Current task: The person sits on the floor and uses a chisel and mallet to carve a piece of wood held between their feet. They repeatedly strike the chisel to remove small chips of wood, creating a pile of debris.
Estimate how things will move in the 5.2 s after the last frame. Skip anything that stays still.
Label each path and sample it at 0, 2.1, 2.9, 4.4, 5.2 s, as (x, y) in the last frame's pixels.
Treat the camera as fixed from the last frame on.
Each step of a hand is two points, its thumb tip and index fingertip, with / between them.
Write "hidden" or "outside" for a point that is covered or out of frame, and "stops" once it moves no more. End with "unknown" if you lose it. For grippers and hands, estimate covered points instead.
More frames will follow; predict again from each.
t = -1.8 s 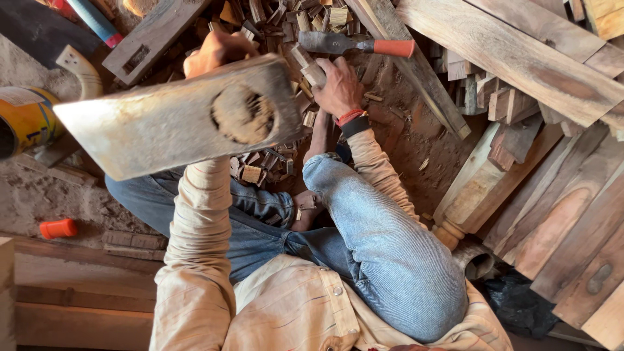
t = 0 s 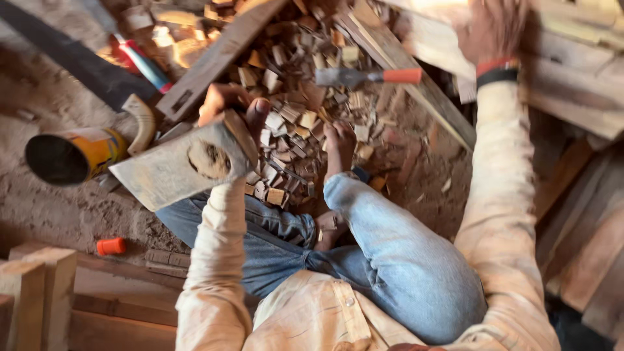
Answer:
steel adze hammer with wooden handle: (193, 161) (239, 177) (239, 177) (242, 144) (244, 147)
long narrow wooden strip: hidden hidden (199, 80) (334, 107) (349, 124)
right hand: (462, 30)/(473, 4) (355, 114)/(362, 91) (308, 123)/(296, 107) (399, 171)/(404, 158) (417, 184)/(425, 174)

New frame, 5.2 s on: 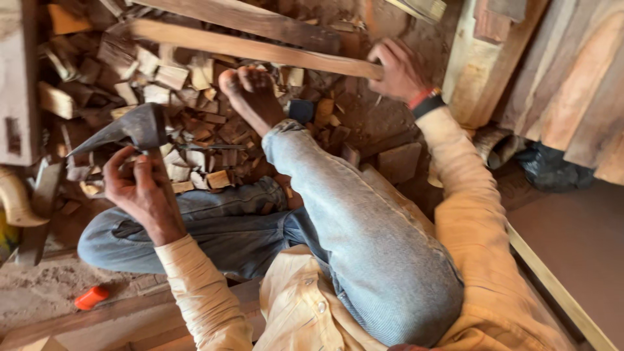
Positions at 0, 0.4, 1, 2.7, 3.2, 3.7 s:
steel adze hammer with wooden handle: (148, 141) (148, 141) (151, 140) (152, 133) outside outside
long narrow wooden strip: (256, 51) (283, 61) (280, 52) (276, 73) stops
left hand: (142, 155)/(130, 148) (144, 153)/(133, 146) (147, 148)/(139, 140) (182, 144)/(165, 132) (53, 190)/outside (99, 122)/(90, 124)
right hand: (372, 75)/(377, 61) (380, 90)/(387, 78) (381, 79)/(368, 58) outside unknown

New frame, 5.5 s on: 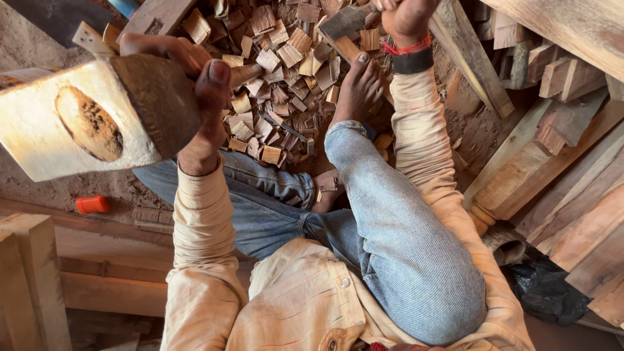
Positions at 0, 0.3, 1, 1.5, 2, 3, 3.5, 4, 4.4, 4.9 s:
steel adze hammer with wooden handle: (107, 115) (117, 119) (291, 27) (288, 29) (285, 39) (283, 39) (132, 85) (123, 136) (32, 148) outside
wide chisel with orange-red handle: hidden (359, 16) hidden hidden hidden hidden hidden outside outside (349, 2)
left hand: (222, 58)/(184, 61) (246, 68)/(203, 56) (301, 48)/(291, 5) (295, 47)/(289, 35) (283, 52)/(288, 37) (306, 74)/(300, 49) (252, 65)/(232, 44) (238, 84)/(209, 64) (177, 93)/(155, 54) (301, 44)/(293, 22)

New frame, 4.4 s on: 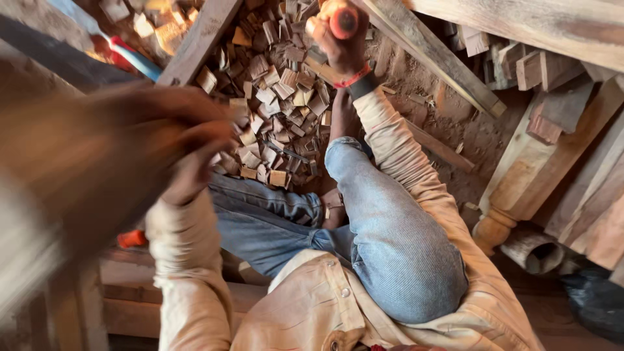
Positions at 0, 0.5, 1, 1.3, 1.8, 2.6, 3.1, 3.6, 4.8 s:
steel adze hammer with wooden handle: (78, 171) (279, 33) (275, 57) (238, 36) (206, 31) (174, 174) (170, 171) (165, 166) (292, 27)
wide chisel with orange-red handle: (336, 29) (331, 41) (325, 51) (322, 57) (317, 50) (329, 43) (337, 39) (334, 35) hidden
left hand: (183, 124)/(164, 96) (283, 76)/(274, 60) (271, 69)/(267, 58) (286, 86)/(275, 68) (278, 80)/(266, 66) (243, 107)/(228, 113) (237, 109)/(219, 113) (247, 100)/(227, 92) (287, 73)/(277, 70)
right hand: (315, 21)/(322, 17) (291, 39)/(291, 29) (297, 53)/(304, 37) (301, 61)/(308, 47) (295, 56)/(304, 49) unknown

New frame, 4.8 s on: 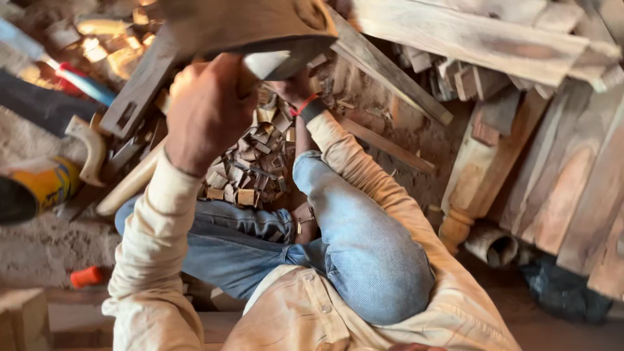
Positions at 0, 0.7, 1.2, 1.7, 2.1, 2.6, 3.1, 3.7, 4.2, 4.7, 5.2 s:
steel adze hammer with wooden handle: (249, 49) (146, 137) (144, 167) (147, 183) (159, 184) (152, 191) (149, 183) (168, 196) (159, 197) (149, 200) (231, 106)
wide chisel with orange-red handle: hidden (314, 45) (318, 96) (340, 92) (331, 95) (339, 95) (313, 44) (310, 60) (300, 60) (303, 63) hidden
left hand: (247, 92)/(237, 89) (233, 126)/(223, 91) (224, 112)/(196, 93) (226, 115)/(199, 109) (234, 110)/(209, 115) (223, 112)/(201, 122) (221, 107)/(201, 115) (238, 113)/(218, 125) (230, 115)/(202, 124) (218, 123)/(194, 132) (244, 99)/(236, 70)
right hand: (261, 67)/(261, 59) (319, 8)/(318, 18) (295, 112)/(302, 105) (294, 103)/(305, 95) (296, 112)/(298, 101) (298, 109)/(305, 94) (316, 42)/(321, 39) (316, 35)/(323, 36) (313, 27)/(317, 42) (306, 33)/(309, 50) (252, 67)/(263, 70)

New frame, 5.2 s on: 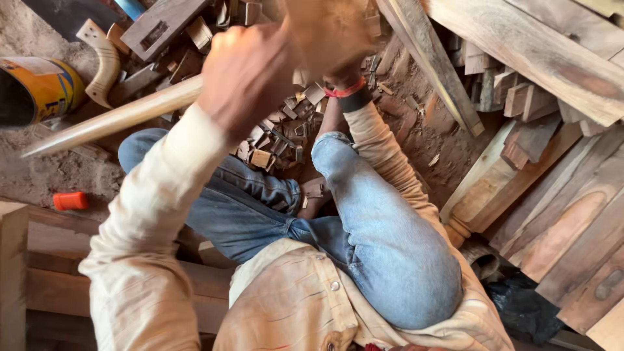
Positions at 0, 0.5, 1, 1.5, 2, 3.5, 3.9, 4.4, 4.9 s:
steel adze hammer with wooden handle: (278, 59) (275, 54) (283, 52) (205, 81) (144, 132) (66, 133) (70, 126) (77, 125) (72, 120)
long narrow wooden strip: (361, 90) (361, 90) (361, 90) (361, 90) (361, 90) (414, 81) (372, 93) (362, 95) (363, 103)
left hand: (293, 55)/(296, 19) (287, 57)/(288, 36) (304, 60)/(293, 41) (292, 74)/(284, 50) (258, 78)/(224, 69) (152, 75)/(103, 68) (166, 69)/(118, 54) (175, 77)/(102, 47) (169, 67)/(130, 60)
right hand: (302, 20)/(313, 27) (302, 30)/(312, 31) (327, 12)/(339, 7) unknown

